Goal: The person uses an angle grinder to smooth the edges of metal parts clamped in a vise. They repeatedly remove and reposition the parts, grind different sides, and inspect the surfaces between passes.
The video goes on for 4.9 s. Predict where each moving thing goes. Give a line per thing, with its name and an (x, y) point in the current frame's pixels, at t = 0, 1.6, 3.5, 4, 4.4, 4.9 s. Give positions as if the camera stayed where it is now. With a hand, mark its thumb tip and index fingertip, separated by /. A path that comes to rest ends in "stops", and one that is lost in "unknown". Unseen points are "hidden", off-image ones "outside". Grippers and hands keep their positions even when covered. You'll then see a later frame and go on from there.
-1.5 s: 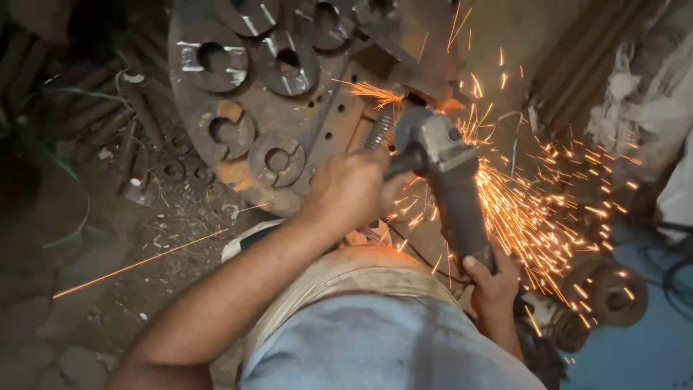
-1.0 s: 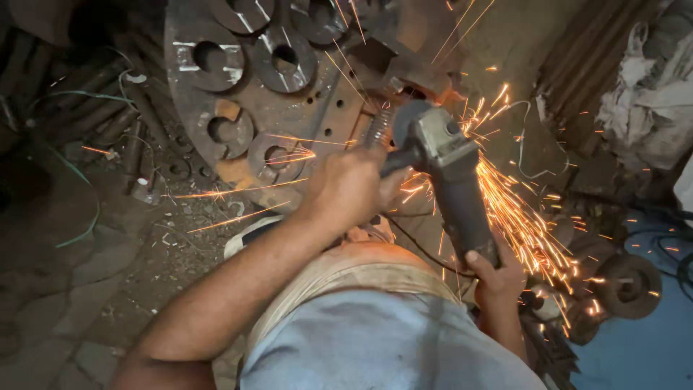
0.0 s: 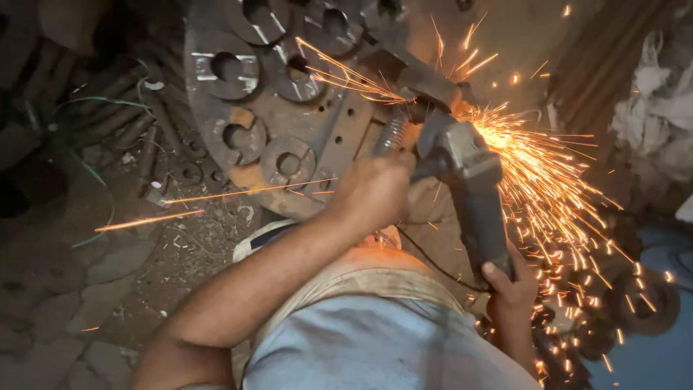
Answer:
blue angle grinder: (474, 193) (572, 265) hidden hidden hidden hidden
thin steel handle rod: hidden hidden hidden (368, 237) (359, 255) (366, 262)
steel screw vise: (384, 132) (384, 132) hidden (347, 110) (352, 124) (352, 130)
left hand: (430, 184)/(404, 174) (540, 251)/(534, 222) (267, 297)/(256, 296) (334, 222)/(304, 207) (337, 223)/(318, 204) (337, 221)/(323, 196)
right hand: (487, 266)/(495, 239) (559, 305)/(517, 262) (457, 98)/(477, 64) (413, 225)/(415, 209) (368, 278)/(384, 266) (375, 295)/(395, 279)

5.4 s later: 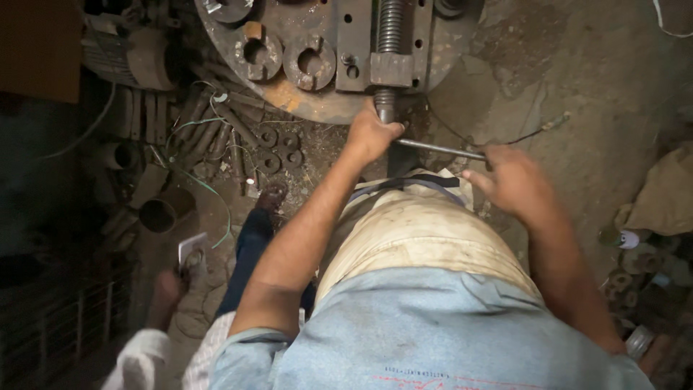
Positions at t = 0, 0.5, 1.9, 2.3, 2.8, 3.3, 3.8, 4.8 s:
thin steel handle rod: (442, 149) (464, 144) (465, 146) (464, 145) (462, 144) (464, 137) (465, 136) (367, 126)
steel screw vise: (390, 30) (387, 34) (385, 41) (386, 42) (385, 37) (388, 12) outside outside
left hand: (402, 127)/(382, 108) (404, 128)/(388, 106) (402, 125)/(388, 112) (401, 125)/(387, 113) (401, 123)/(386, 111) (404, 116)/(396, 111) (405, 118)/(398, 111) (402, 105)/(409, 98)
right hand: (467, 174)/(482, 156) (558, 114)/(514, 118) (622, 119)/(553, 105) (628, 124)/(553, 104) (636, 122)/(553, 102) (571, 121)/(528, 138) (584, 118)/(537, 147) (347, 244)/(349, 221)

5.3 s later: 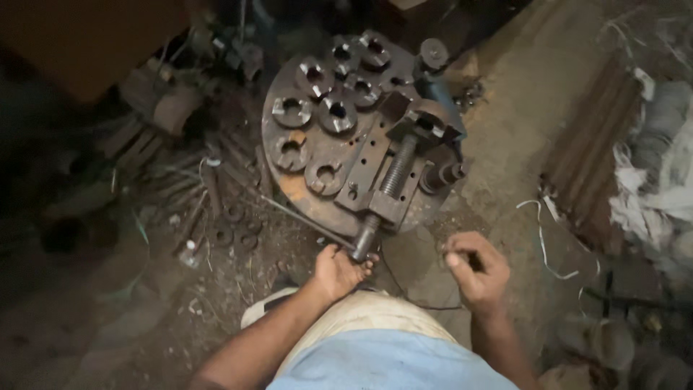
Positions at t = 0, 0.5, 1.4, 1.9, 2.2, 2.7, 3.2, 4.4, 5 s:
steel ring with shiny ground lugs: (429, 117) (415, 114) (367, 183) (369, 196) (370, 197) (371, 196) (362, 198) stops
thin steel handle rod: (309, 222) (295, 292) hidden hidden hidden hidden hidden hidden hidden
stepped steel shaft: (441, 175) (441, 175) (441, 175) (441, 175) (432, 173) (456, 173) (396, 190) (391, 194) (388, 190)
left hand: (342, 242)/(367, 243) (301, 286)/(322, 279) (362, 233)/(325, 207) (376, 226)/(336, 182) (378, 224)/(341, 183) stops
right hand: (450, 256)/(453, 250) (432, 122)/(441, 103) (383, 173)/(386, 183) (423, 177)/(423, 170) (422, 182)/(435, 153) (436, 185)/(446, 161) (380, 201)/(394, 164) (379, 202)/(390, 168) (377, 200)/(385, 166)

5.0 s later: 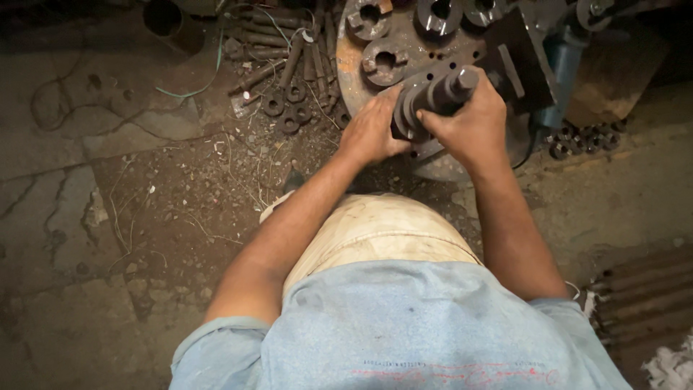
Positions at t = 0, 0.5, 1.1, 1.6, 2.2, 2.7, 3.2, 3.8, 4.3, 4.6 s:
stepped steel shaft: (437, 97) (433, 106) (437, 106) (438, 102) (439, 101) (440, 106) (449, 82) (450, 93) stops
right hand: (420, 110)/(453, 76) (418, 117)/(453, 83) (419, 120)/(454, 86) (418, 116)/(455, 83) (420, 113)/(455, 80) (421, 120)/(454, 88) (428, 95)/(460, 64) (430, 105)/(460, 78) stops

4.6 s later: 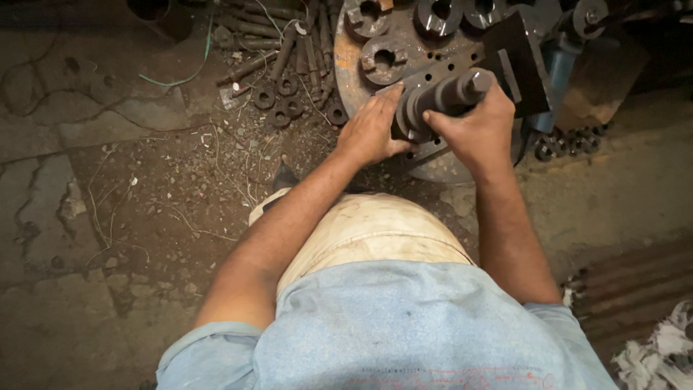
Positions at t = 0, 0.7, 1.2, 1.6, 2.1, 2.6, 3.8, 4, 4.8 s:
steel ring with shiny ground lugs: (410, 114) (423, 107) (422, 112) (418, 113) (418, 120) (427, 127) (434, 61) (413, 45) (413, 45)
rusty steel ring with lugs: (383, 60) (383, 60) (383, 60) (383, 60) (383, 60) (383, 60) (383, 60) (383, 60) (374, 72)
stepped steel shaft: (446, 97) (443, 137) (490, 166) (496, 149) (511, 151) stops
left hand: (407, 149)/(396, 80) (395, 141)/(397, 78) (402, 149)/(394, 81) (406, 143)/(385, 75) (308, 121)/(288, 90) (358, 65)/(371, 17) (286, 98)/(270, 47) (280, 101)/(264, 57) (367, 127)/(368, 61)
right hand: (426, 112)/(456, 82) (425, 154)/(459, 113) (474, 162)/(504, 154) (483, 148)/(516, 144) (459, 166)/(493, 141) (416, 156)/(459, 117) (417, 95)/(455, 39) (438, 61)/(486, 17) (442, 237)/(472, 236)

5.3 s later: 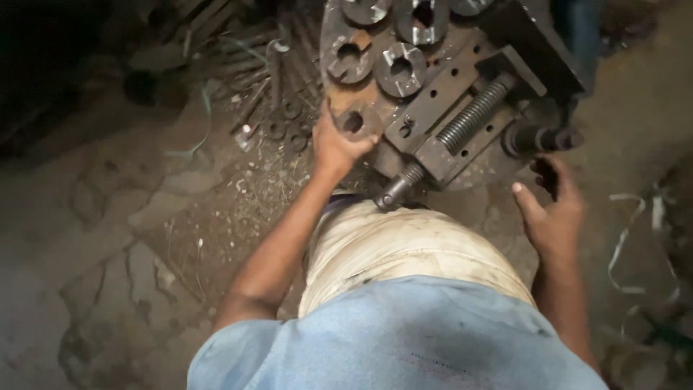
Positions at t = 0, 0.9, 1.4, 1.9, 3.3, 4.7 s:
rusty steel ring with lugs: (355, 122) (538, 194) (543, 195) (559, 141) (570, 131) (451, 195)
left hand: (375, 142)/(326, 92) (477, 208)/(450, 160) (493, 195)/(463, 159) (499, 144)/(484, 98) (512, 139)/(477, 92) (363, 163)/(427, 128)
right hand: (516, 188)/(542, 160) (555, 187)/(516, 172) (542, 184)/(508, 155) (550, 148)/(537, 113) (573, 135)/(548, 110) (525, 157)/(494, 139)

